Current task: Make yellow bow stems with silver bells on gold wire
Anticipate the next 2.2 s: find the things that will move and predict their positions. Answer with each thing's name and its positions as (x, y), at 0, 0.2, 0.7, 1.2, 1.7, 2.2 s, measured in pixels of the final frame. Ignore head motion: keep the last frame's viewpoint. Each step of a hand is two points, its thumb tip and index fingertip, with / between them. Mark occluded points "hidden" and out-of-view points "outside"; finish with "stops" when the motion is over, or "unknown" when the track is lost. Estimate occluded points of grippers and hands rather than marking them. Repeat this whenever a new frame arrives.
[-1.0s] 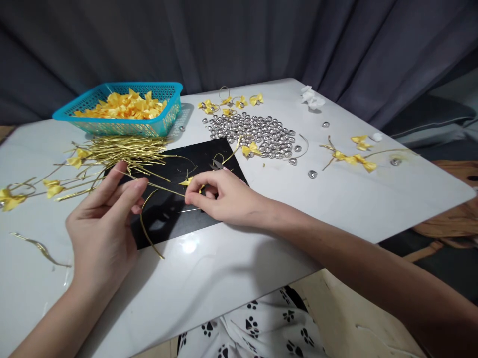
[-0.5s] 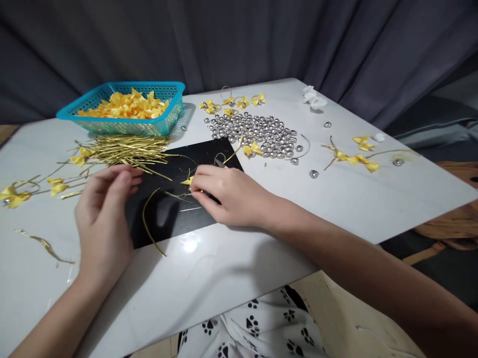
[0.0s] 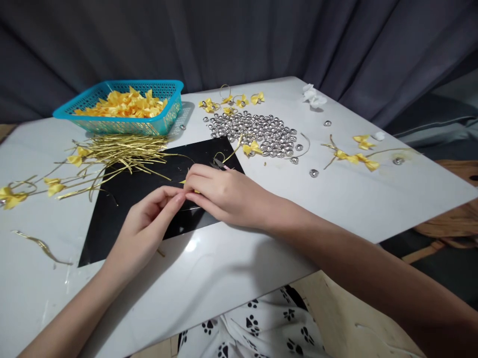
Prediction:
thin gold wire: (184, 194) (182, 194) (179, 190) (172, 199) (170, 193) (160, 194)
left hand: (186, 196)/(189, 202) (180, 195)/(183, 203) (173, 191)/(177, 189) (154, 183)/(160, 183) (143, 178)/(147, 177) (155, 178)/(157, 179)
right hand: (188, 193)/(188, 197) (190, 190)/(189, 196) (187, 189)/(188, 200) (170, 212)/(181, 185) (194, 204)/(191, 201) (173, 208)/(169, 185)

